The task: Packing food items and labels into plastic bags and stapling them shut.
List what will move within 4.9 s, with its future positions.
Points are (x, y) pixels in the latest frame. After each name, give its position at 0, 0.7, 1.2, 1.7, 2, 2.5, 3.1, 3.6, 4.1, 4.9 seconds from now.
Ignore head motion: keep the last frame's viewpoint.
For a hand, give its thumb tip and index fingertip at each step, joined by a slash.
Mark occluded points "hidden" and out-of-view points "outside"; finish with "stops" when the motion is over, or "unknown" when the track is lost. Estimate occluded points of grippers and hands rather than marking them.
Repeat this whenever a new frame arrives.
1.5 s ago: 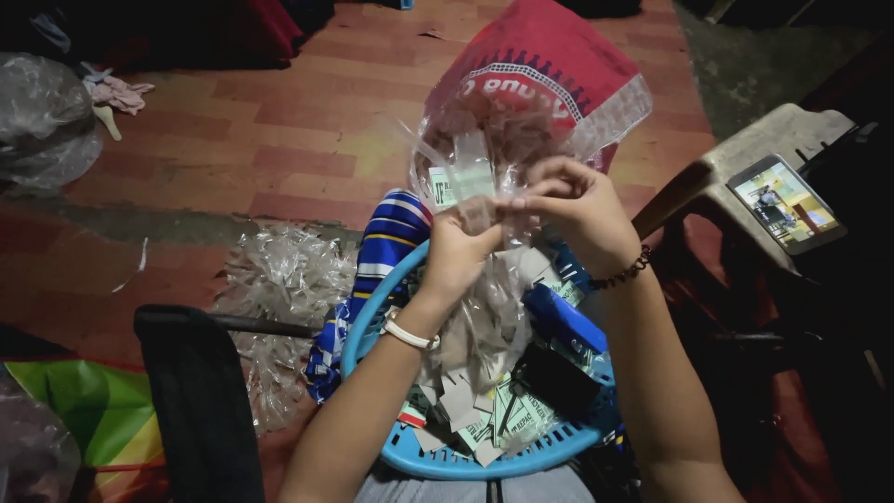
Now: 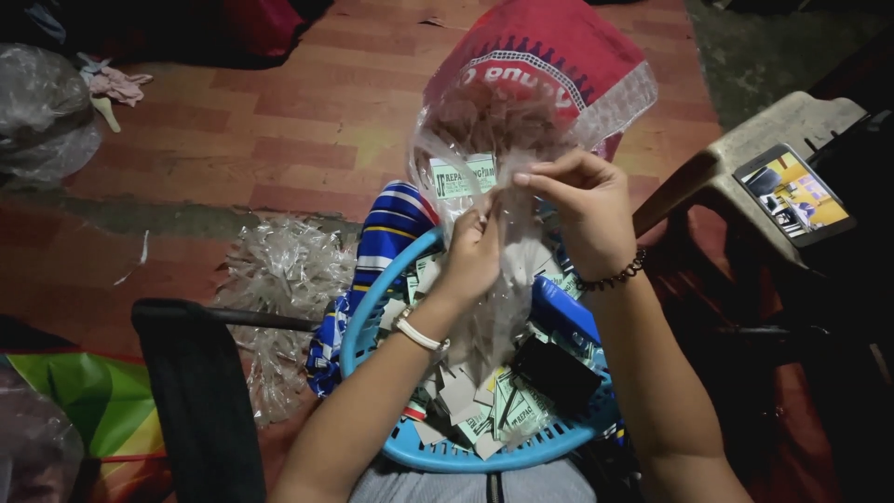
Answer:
bunch of clear food packets with green label: (496, 272) (502, 273) (483, 268) (499, 274) (496, 276) (499, 281) (455, 271) (445, 301) (470, 298) (471, 278)
left hand: (505, 200)/(530, 200) (515, 216)/(546, 234) (540, 280)/(573, 311) (506, 215)/(529, 186) (508, 222)/(540, 195) (530, 194)/(540, 234) (403, 174)/(399, 194) (397, 167)/(390, 181) (489, 197)/(490, 216) (487, 215)/(479, 228)
right hand: (512, 179)/(533, 169) (546, 194)/(560, 178) (558, 181)/(577, 178) (523, 187)/(546, 184) (516, 180)/(538, 174) (511, 172)/(529, 167) (471, 189)/(497, 138) (709, 327)/(721, 339) (496, 212)/(518, 206) (501, 193)/(527, 142)

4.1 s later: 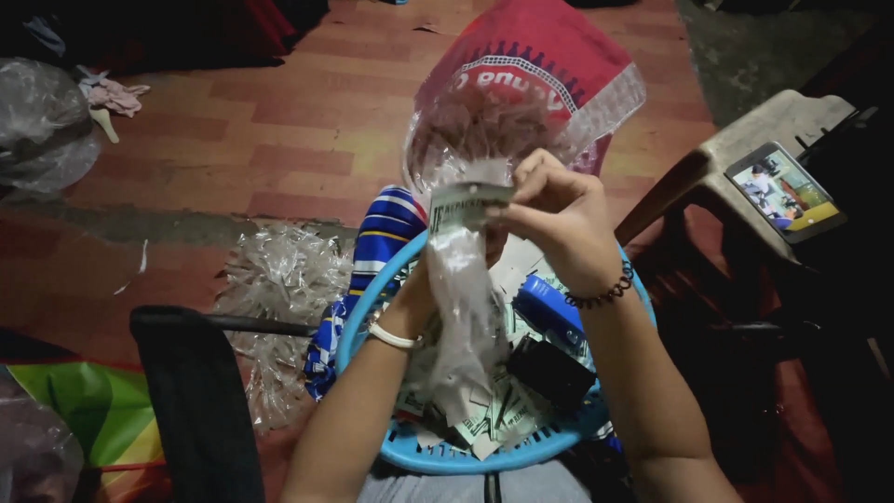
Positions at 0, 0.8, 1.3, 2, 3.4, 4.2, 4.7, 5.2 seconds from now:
bunch of clear food packets with green label: (464, 300) (464, 281) (467, 271) (466, 272) (490, 287) (497, 303) (493, 315) (431, 252)
blue stapler: (550, 312) (550, 312) (550, 312) (550, 312) (604, 182) (589, 196) (595, 184) (546, 291)
left hand: (481, 201)/(483, 219) (479, 218)/(472, 232) (492, 218)/(477, 227) (487, 202)/(482, 219) (488, 249)/(504, 209) (532, 222)/(534, 220) (535, 254)/(533, 268) (407, 172)/(420, 168)
right hand: (486, 216)/(508, 209) (491, 196)/(515, 146) (506, 184)/(550, 144) (522, 273)/(541, 238) (681, 136)/(617, 145) (623, 156)/(572, 172) (634, 119)/(597, 151) (508, 290)/(535, 290)

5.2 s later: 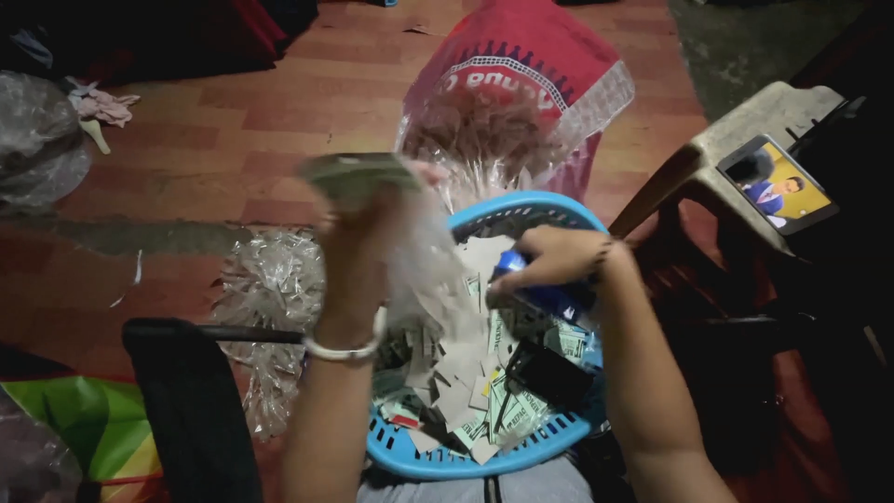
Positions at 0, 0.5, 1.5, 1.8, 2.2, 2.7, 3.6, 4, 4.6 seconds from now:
bunch of clear food packets with green label: (416, 251) (208, 129) hidden hidden hidden hidden hidden hidden hidden
blue stapler: (538, 286) (530, 287) (551, 302) stops
bunch of clear food packets: hidden hidden hidden hidden hidden (507, 116) (474, 226) (482, 205) (491, 195)
left hand: (389, 171)/(403, 167) (160, 52)/(105, 63) (363, 60)/(383, 52) (396, 68)/(411, 67) (407, 92)/(422, 89) (426, 118)/(446, 112) (500, 159)/(513, 146) (508, 157)/(520, 194) (522, 157)/(522, 175)
right hand: (499, 286)/(527, 286) (484, 295)/(523, 274) (487, 156)/(508, 171) (482, 129)/(469, 131) (468, 113)/(467, 126) (535, 55)/(506, 76) (508, 146)/(504, 179) (537, 128)/(514, 138) (509, 138)/(508, 137)

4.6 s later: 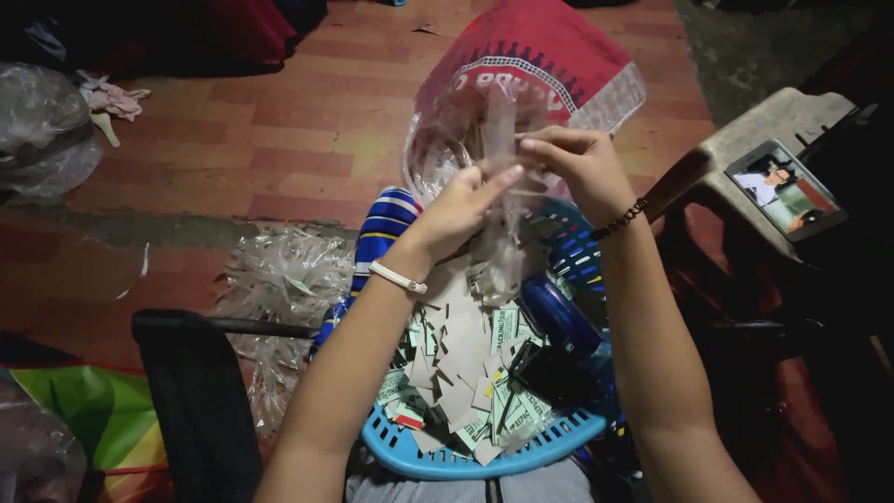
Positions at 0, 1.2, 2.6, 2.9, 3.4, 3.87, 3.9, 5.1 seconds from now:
bunch of clear food packets: (500, 203) (470, 201) (500, 206) (491, 219) (502, 214) (506, 220) (506, 220) (526, 239)
left hand: (533, 166)/(532, 184) (477, 146)/(502, 143) (530, 156)/(552, 163) (501, 153)/(522, 150) (535, 176)/(543, 163) (545, 189)/(557, 177) (540, 183)/(555, 173) (526, 173)/(542, 232)
right hand: (519, 146)/(518, 145) (553, 132)/(563, 115) (614, 158)/(623, 160) (556, 227)/(573, 205) (519, 170)/(532, 156) (536, 146)/(557, 126) (537, 148)/(557, 123) (549, 175)/(563, 147)

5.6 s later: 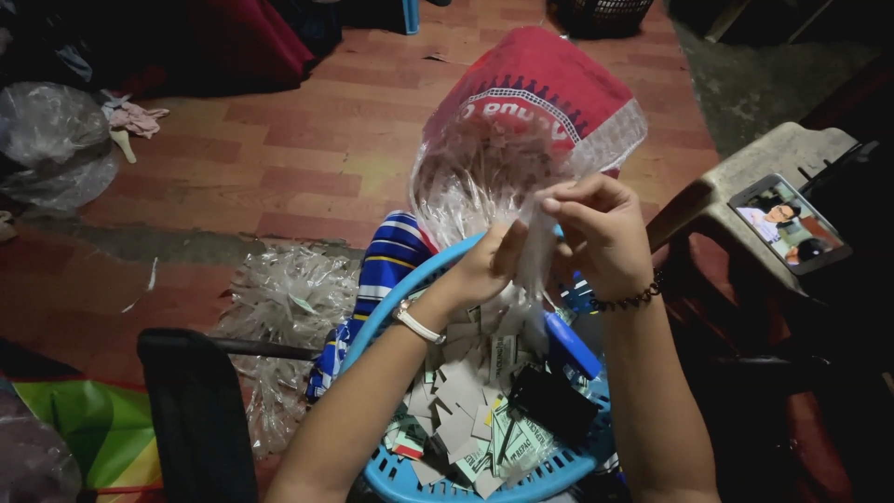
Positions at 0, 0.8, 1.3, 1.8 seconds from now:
bunch of clear food packets: (528, 277) (470, 261) (435, 248) (450, 261)
cardboard label card: hidden hidden (491, 287) (525, 186)
left hand: (529, 211)/(545, 274) (476, 204)/(487, 206) (443, 165)/(452, 163) (474, 193)/(487, 191)
right hand: (544, 201)/(563, 199) (510, 271)/(506, 257) (493, 311)/(491, 301) (534, 219)/(532, 200)

